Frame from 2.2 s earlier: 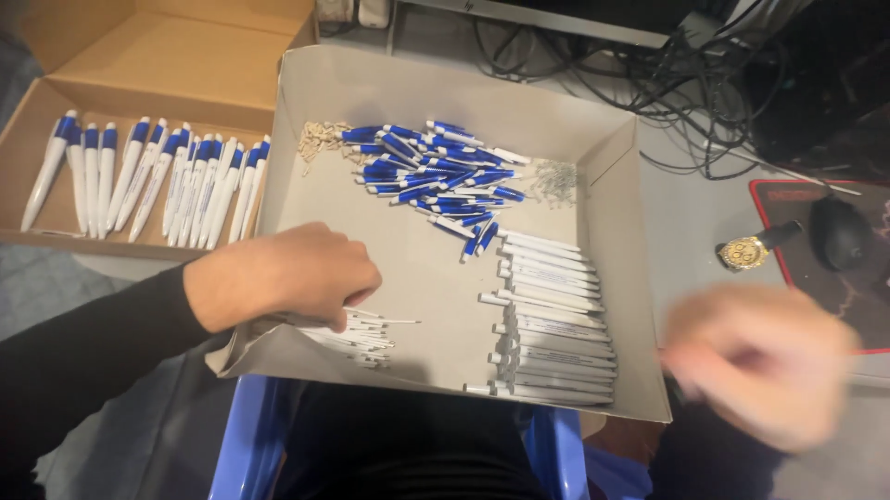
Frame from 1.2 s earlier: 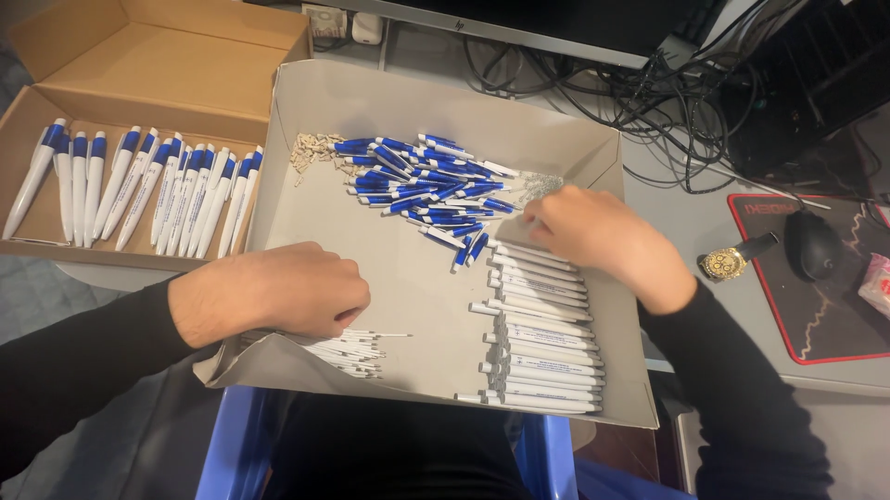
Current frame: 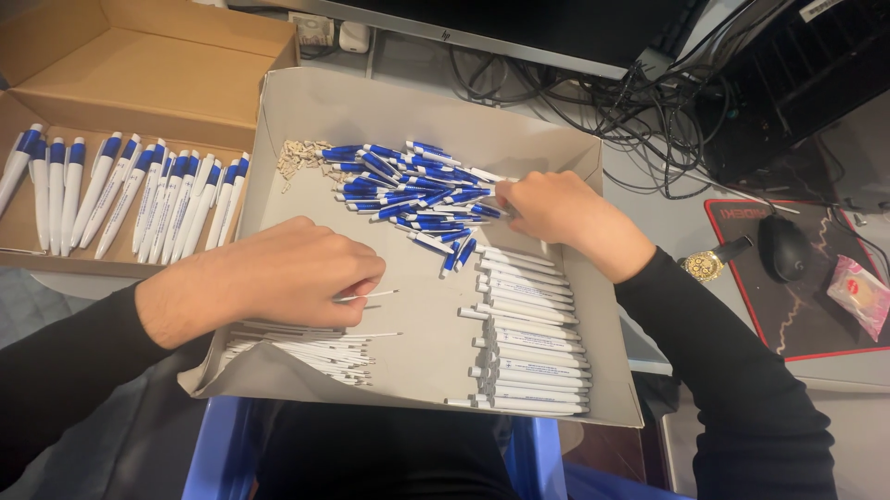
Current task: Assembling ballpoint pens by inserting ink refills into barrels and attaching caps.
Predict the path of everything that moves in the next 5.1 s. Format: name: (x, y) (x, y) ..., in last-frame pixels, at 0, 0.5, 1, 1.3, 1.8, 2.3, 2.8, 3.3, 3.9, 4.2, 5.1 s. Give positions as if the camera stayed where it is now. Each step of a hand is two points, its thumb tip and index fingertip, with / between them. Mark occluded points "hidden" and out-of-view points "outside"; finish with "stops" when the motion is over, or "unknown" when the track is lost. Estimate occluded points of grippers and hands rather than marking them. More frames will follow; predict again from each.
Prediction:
thin white ink refill: (355, 297) (357, 298) (361, 297) (371, 284) (412, 249) (434, 278) (445, 288) (417, 276) (431, 285) (440, 293) (414, 291)
small metal spring: hidden hidden hidden hidden hidden (470, 277) (462, 287) (451, 278) hidden hidden (443, 288)
left hand: (351, 301)/(340, 303) (353, 304)/(342, 306) (357, 302)/(346, 306) (367, 286)/(364, 289) (408, 262)/(422, 256) (423, 292)/(397, 303) (430, 303)/(426, 298) (426, 288)/(422, 279) (437, 301)/(434, 280) (438, 310)/(432, 294) (418, 303)/(407, 292)
right hand: (516, 220)/(512, 204) (527, 212)/(528, 217) (529, 210)/(533, 213) (525, 195)/(523, 192) (503, 245)/(489, 252) (482, 293)/(487, 282) (461, 299)/(462, 290) (472, 288)/(450, 275) (469, 292)/(466, 304) (467, 295)/(472, 315) (518, 246)/(519, 259)

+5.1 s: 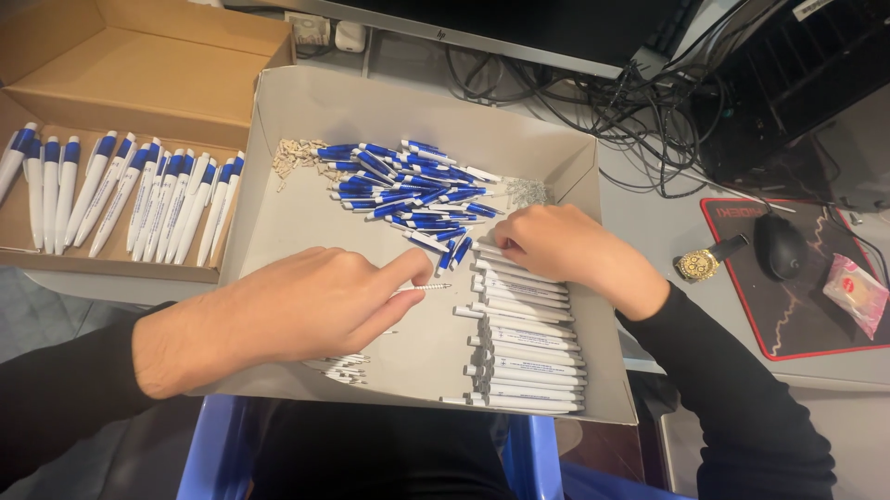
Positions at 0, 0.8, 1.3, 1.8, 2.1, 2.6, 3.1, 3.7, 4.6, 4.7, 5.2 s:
thin white ink refill: (406, 289) (396, 281) (407, 268) (428, 278) (432, 278) (437, 302) (485, 278) (460, 256) hidden hidden hidden
white pen barrel: hidden (499, 230) (483, 280) (473, 290) (470, 292) (463, 302) (454, 310) (458, 311) (454, 314) (453, 315) (460, 292)
left hand: (410, 301)/(399, 290) (400, 286)/(400, 277) (406, 272)/(400, 269) (425, 286)/(414, 280) (426, 285)/(425, 270) (462, 311)/(476, 191) (325, 127)/(343, 117) (268, 168)/(286, 184) (296, 171)/(292, 184) (303, 174)/(304, 181) (403, 254)/(435, 243)
right hand: (511, 245)/(513, 258) (514, 241)/(514, 232) (465, 296)/(461, 282) (451, 308)/(465, 292) (455, 305)/(442, 295) (448, 320)/(419, 308) (445, 318)/(440, 332) (451, 324)/(436, 330) (450, 326)/(431, 329) (449, 326)/(432, 329) (452, 308)/(457, 315)

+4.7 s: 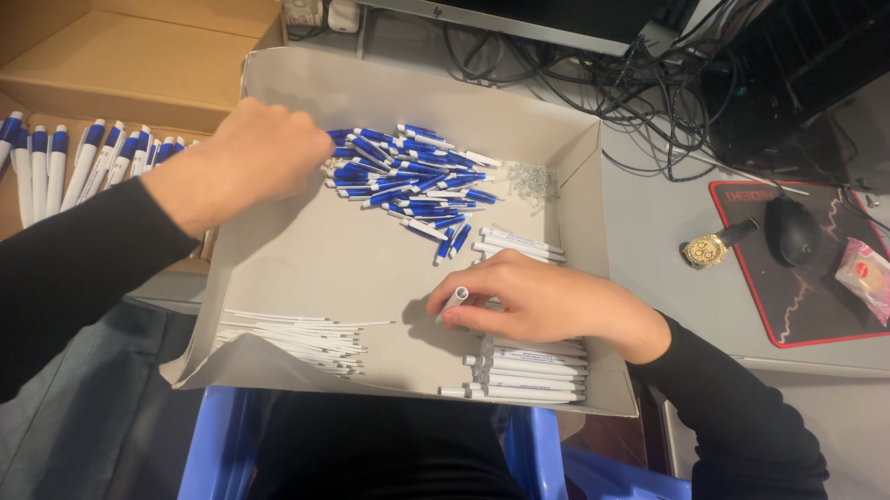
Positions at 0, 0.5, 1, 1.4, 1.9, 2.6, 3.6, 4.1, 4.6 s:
white pen barrel: (451, 303) (457, 280) (456, 281) (457, 286) (457, 277) (475, 251) (462, 252) (471, 257) (490, 259)
small beige click insert: hidden hidden hidden hidden (457, 268) (488, 231) (446, 242) hidden hidden
blue pen cap with white clip: (423, 228) hidden hidden hidden hidden (428, 234) (404, 229) (417, 244) (435, 251)
left hand: (297, 160)/(298, 167) (397, 241)/(430, 229) (428, 264)/(439, 266) (402, 264)/(454, 275) (458, 286)/(452, 257) (405, 228)/(413, 219) (384, 243)/(394, 219) (402, 255)/(411, 234) (432, 270)/(444, 250)
right hand: (446, 314)/(428, 317) (449, 296)/(454, 303) (449, 298)/(462, 297) (451, 300)/(434, 288) (454, 292)/(463, 300) (467, 255)/(442, 249) (465, 258)/(455, 262) (460, 259)/(449, 261) (464, 264)/(448, 251)

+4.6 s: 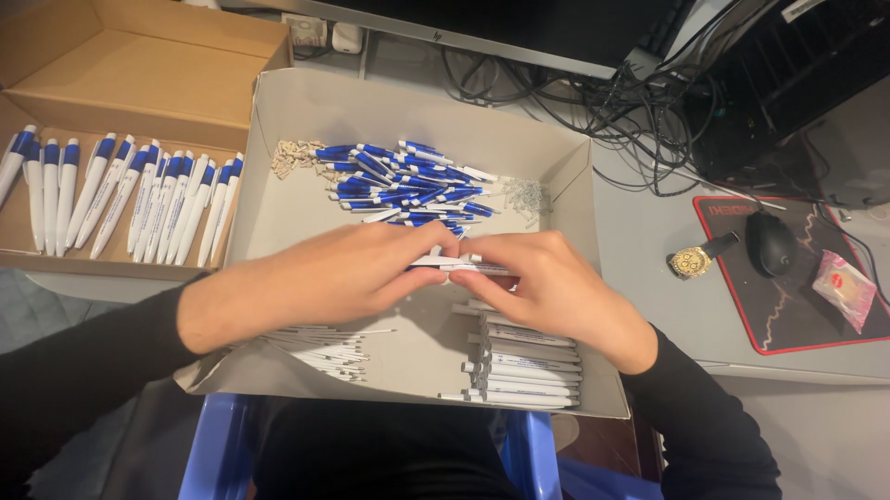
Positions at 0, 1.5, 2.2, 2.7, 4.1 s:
white pen barrel: (489, 269) (444, 292) (447, 301) (465, 310) (465, 244)
blue pen cap with white clip: (437, 262) (387, 292) (392, 310) hidden (403, 247)
left hand: (435, 280)/(446, 262) (387, 293)/(394, 300) (394, 318)/(392, 318) (412, 322)/(407, 330) (420, 261)/(430, 253)
right hand: (465, 275)/(450, 263) (487, 290)/(476, 293) (489, 307)/(475, 289) (506, 304)/(496, 308) (507, 243)/(491, 244)

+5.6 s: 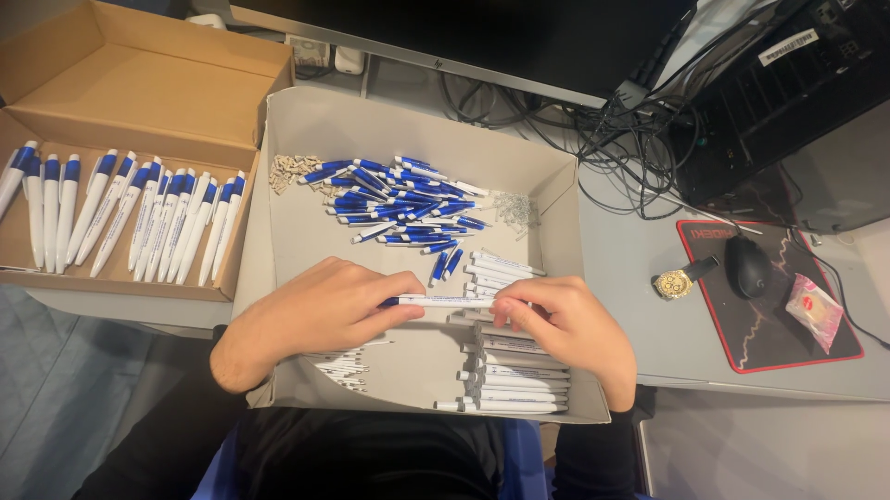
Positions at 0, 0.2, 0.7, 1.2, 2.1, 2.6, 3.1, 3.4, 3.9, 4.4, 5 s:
right hand: (502, 301)/(490, 318) (503, 305)/(491, 315) (500, 315)/(489, 308) (501, 310)/(486, 315) (494, 321)/(483, 312) (494, 317)/(484, 319) (493, 315)/(486, 328) (493, 315)/(491, 332) (495, 309)/(497, 342) (491, 321)/(486, 325) (493, 326)/(481, 318)

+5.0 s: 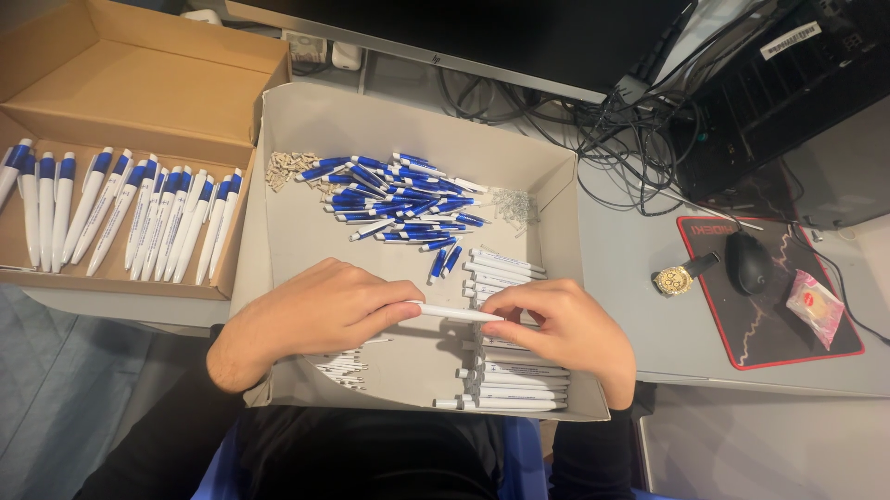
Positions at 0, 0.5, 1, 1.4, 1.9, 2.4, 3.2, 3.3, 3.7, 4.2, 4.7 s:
white pen barrel: (458, 312) (458, 313) (457, 314) (459, 311) (464, 295) (465, 298) (119, 169) (109, 189) hidden hidden hidden
blue pen cap with white clip: hidden hidden hidden hidden (398, 287) (393, 292) (51, 62) (84, 92) hidden hidden hidden
left hand: (408, 304)/(431, 303) (409, 306)/(425, 308) (412, 310)/(423, 310) (414, 303)/(421, 315) (397, 292)/(425, 276) (396, 301)/(421, 281) (65, 79)/(61, 34) (91, 103)/(94, 67) (188, 182)/(168, 162) (204, 192)/(182, 170) (217, 145)/(222, 148)
right hand: (492, 324)/(480, 315) (488, 320)/(476, 319) (492, 315)/(479, 322) (493, 321)/(484, 322) (504, 300)/(499, 320) (503, 297)/(514, 334) (511, 306)/(499, 317) (510, 307)/(501, 318) (511, 309)/(507, 322) (514, 313)/(511, 326) (513, 314)/(497, 326)

